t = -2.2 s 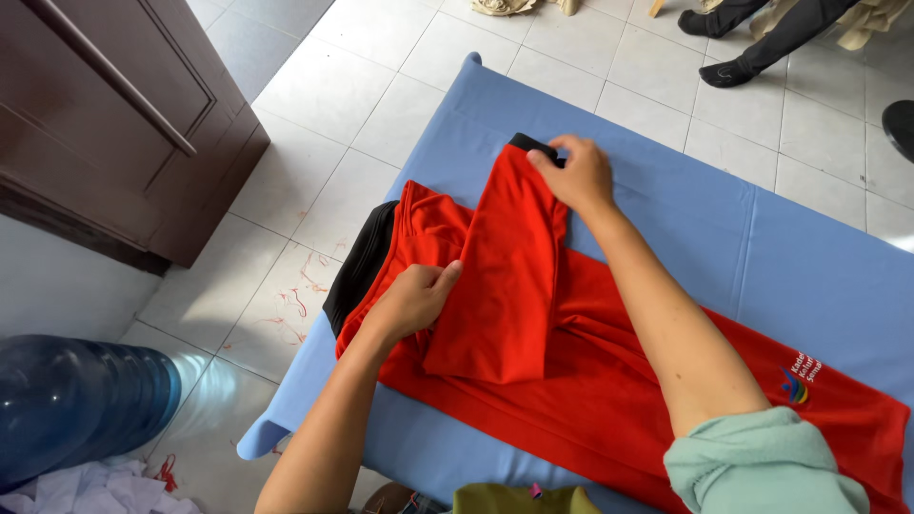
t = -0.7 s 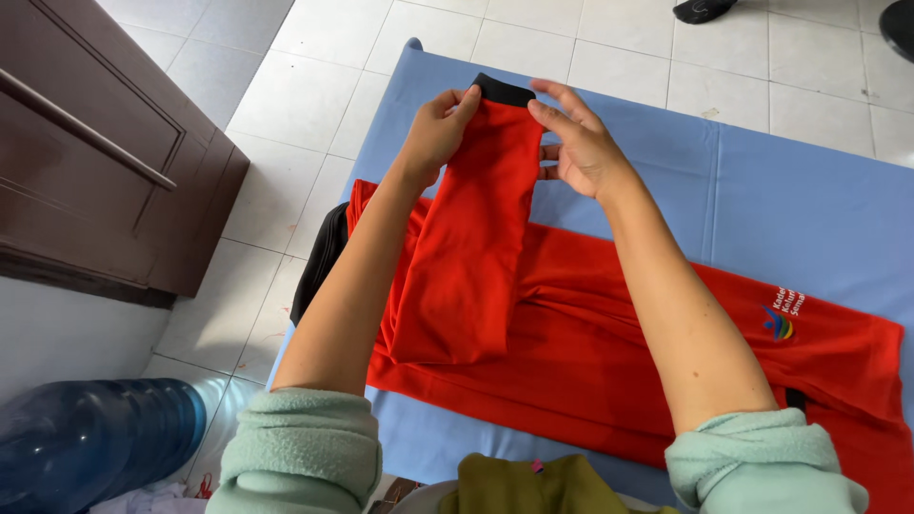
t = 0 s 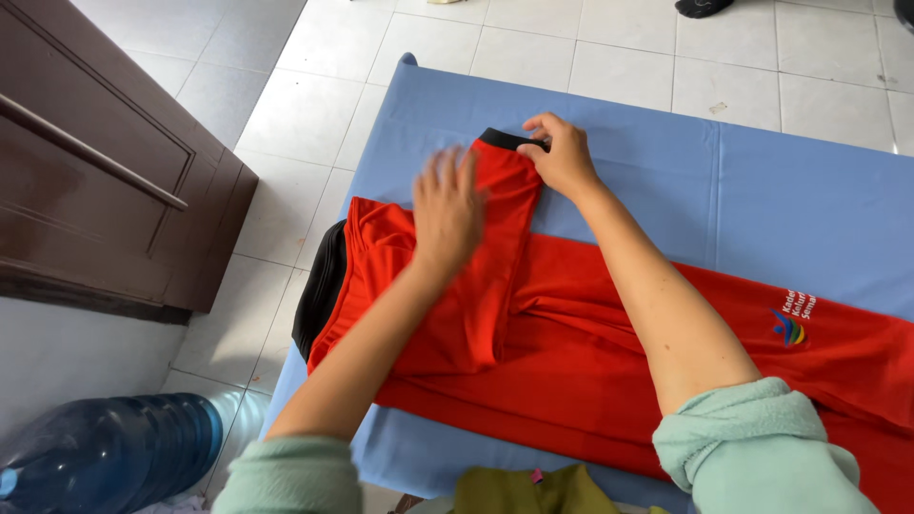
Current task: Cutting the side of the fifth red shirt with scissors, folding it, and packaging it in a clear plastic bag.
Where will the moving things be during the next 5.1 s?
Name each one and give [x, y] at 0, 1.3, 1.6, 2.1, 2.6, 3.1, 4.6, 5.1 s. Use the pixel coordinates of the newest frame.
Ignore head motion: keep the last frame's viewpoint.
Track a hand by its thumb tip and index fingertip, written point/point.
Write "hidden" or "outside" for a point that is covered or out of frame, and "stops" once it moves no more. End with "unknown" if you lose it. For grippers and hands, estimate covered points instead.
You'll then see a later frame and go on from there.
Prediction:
red polo shirt with black collar: [586, 328] [589, 346] [589, 346] [538, 345] [557, 335] [532, 330] [523, 327] [517, 326]
left hand: [485, 199]/[472, 159] [376, 244]/[347, 221] [374, 224]/[366, 196] [620, 391]/[651, 331] [796, 428]/[807, 380] [720, 342]/[696, 295] [651, 268]/[647, 272] [781, 356]/[737, 335]
right hand: [523, 156]/[527, 138] [451, 260]/[458, 193] [472, 388]/[465, 308] [885, 393]/outside [913, 397]/[912, 377] [779, 353]/[809, 300] [691, 483]/[676, 460] [763, 451]/[787, 449]

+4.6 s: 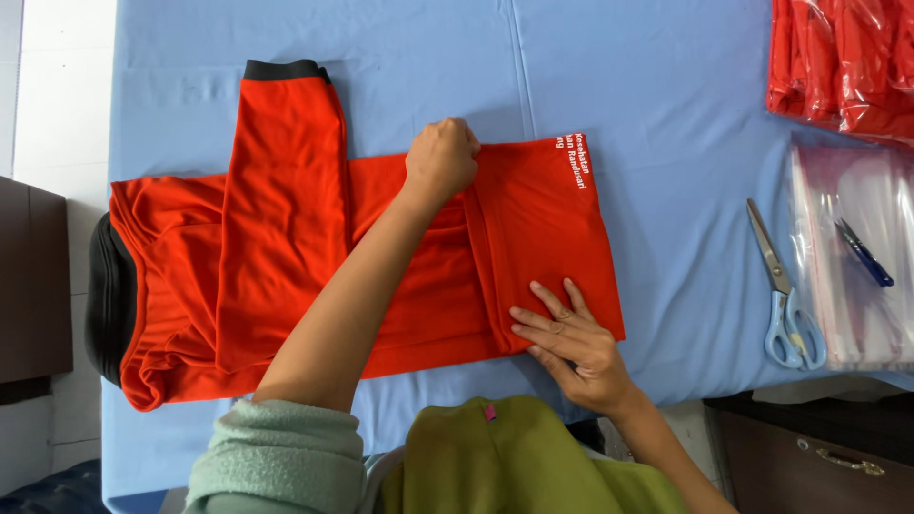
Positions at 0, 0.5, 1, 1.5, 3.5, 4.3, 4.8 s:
red polo shirt with black collar: [378, 264] [373, 265] [355, 266] [243, 273] [386, 272] [462, 268] [465, 261]
left hand: [472, 162]/[470, 167] [585, 207]/[549, 201] [566, 180]/[540, 191] [83, 224]/[105, 224] [243, 177]/[253, 190] [356, 188]/[342, 184] [346, 178]/[341, 173]
right hand: [528, 353]/[511, 338] [592, 299]/[615, 289] [533, 339]/[553, 343] [63, 440]/[63, 430] [495, 160]/[472, 149] [545, 180]/[546, 172] [546, 160]/[552, 140]

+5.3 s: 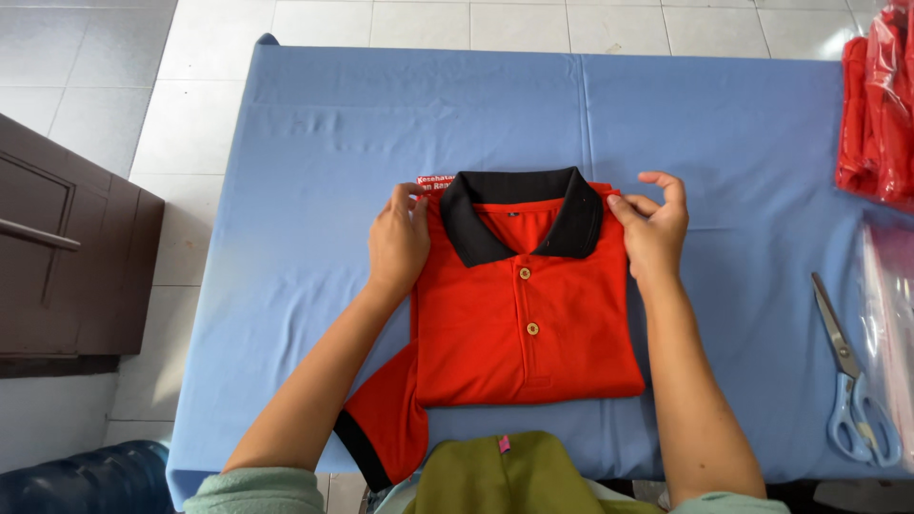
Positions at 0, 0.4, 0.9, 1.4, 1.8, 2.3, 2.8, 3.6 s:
left hand: [423, 212]/[420, 203] [446, 282]/[432, 235] [473, 270]/[461, 218] [389, 281]/[366, 250] [366, 369]/[351, 376] [374, 384]/[343, 338] [497, 462]/[482, 372] [499, 438]/[497, 365]
right hand: [614, 208]/[640, 191] [607, 244]/[638, 218] [550, 331]/[591, 270] [576, 361]/[617, 308] [439, 334]/[425, 316] [393, 299]/[390, 306] [453, 283]/[461, 284] [464, 359]/[463, 295]

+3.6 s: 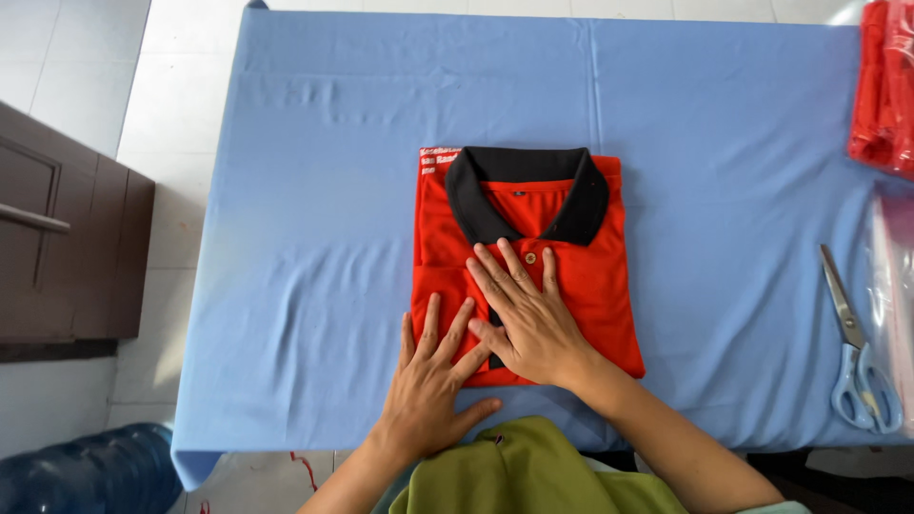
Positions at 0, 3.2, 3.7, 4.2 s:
clear plastic bag: hidden outside outside [839, 229]
right hand: [471, 334]/[469, 268] outside outside [765, 334]/[809, 346]

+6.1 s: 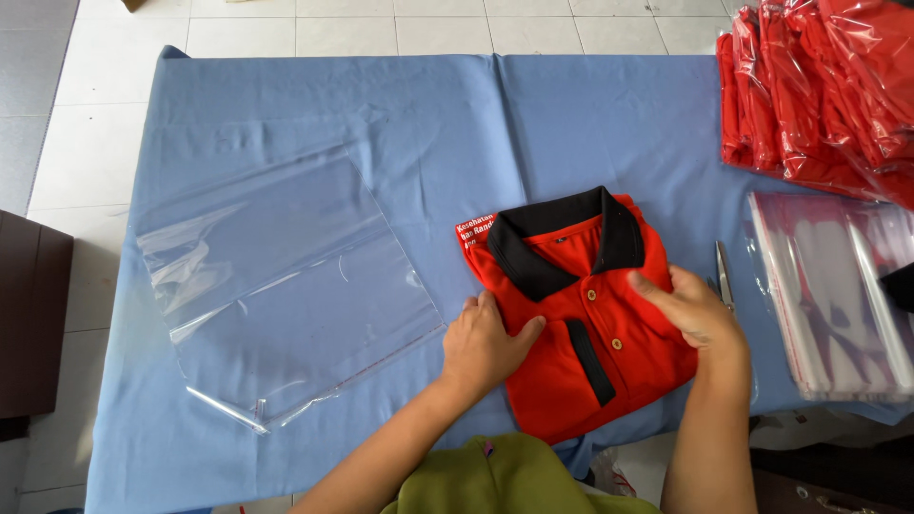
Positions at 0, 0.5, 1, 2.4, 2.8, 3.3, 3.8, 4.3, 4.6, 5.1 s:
red polo shirt with black collar: [586, 314] [570, 298] [585, 300] [551, 327] [548, 330] [549, 329] [546, 329] [509, 335] [518, 337] [574, 321]
clear plastic bag: [286, 286] [286, 286] [286, 286] [351, 302] [348, 312] [350, 304] [340, 312] [326, 315] stops
left hand: [544, 331]/[496, 324] [554, 335]/[511, 303] [496, 401]/[496, 328] [357, 302]/[368, 296] outside [386, 308]/[379, 295] [366, 308]/[364, 308] [347, 314]/[347, 314] [108, 425]/[113, 400] [334, 408]/[329, 371]
right hand: [617, 281]/[628, 282] [562, 360]/[585, 285] [563, 318]/[605, 262] [553, 313]/[537, 321] [554, 316]/[539, 316] [556, 314]/[541, 318] [553, 314]/[543, 314] [506, 333]/[515, 295] [516, 332]/[518, 299] [593, 309]/[574, 316]

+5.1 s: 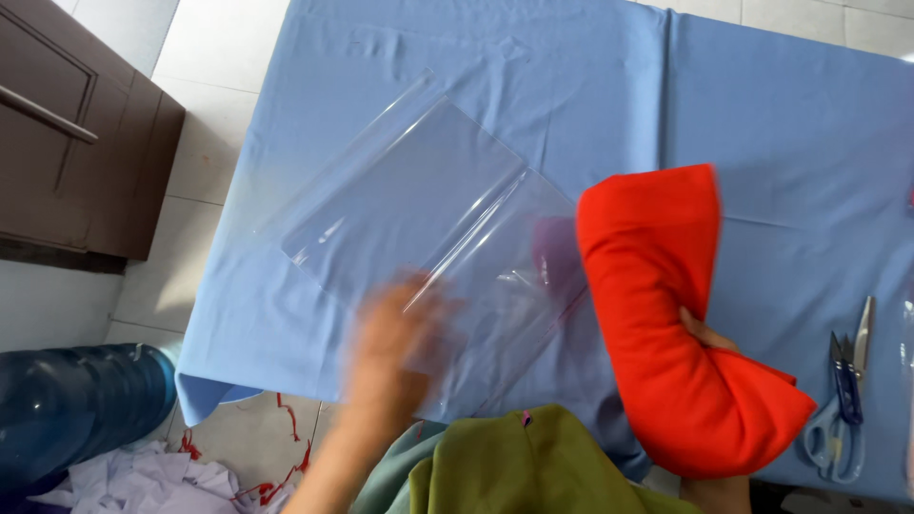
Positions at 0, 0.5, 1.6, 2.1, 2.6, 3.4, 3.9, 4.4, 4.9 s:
red polo shirt with black collar: [664, 328] [726, 372] [636, 369] [628, 355] [653, 340] [622, 333] [687, 361] [616, 352] [598, 340]
clear plastic bag: [436, 250] [464, 230] [499, 226] [536, 212] [631, 179] [470, 256] [443, 234] [466, 254] [455, 263]
left hand: [420, 343]/[426, 306] [527, 306]/[518, 306] [576, 285]/[610, 251] [585, 309]/[669, 292] [669, 334]/[765, 330] [540, 276]/[550, 243] [498, 283]/[538, 262] [541, 318]/[547, 287] [520, 279]/[498, 236]
right hand: [693, 324]/[665, 324] [779, 423]/[722, 465] [635, 390]/[625, 331] [648, 375]/[633, 317] [668, 363]/[706, 297] [630, 330]/[635, 295] [705, 356]/[711, 317] [638, 352]/[638, 304] [616, 340]/[620, 301]

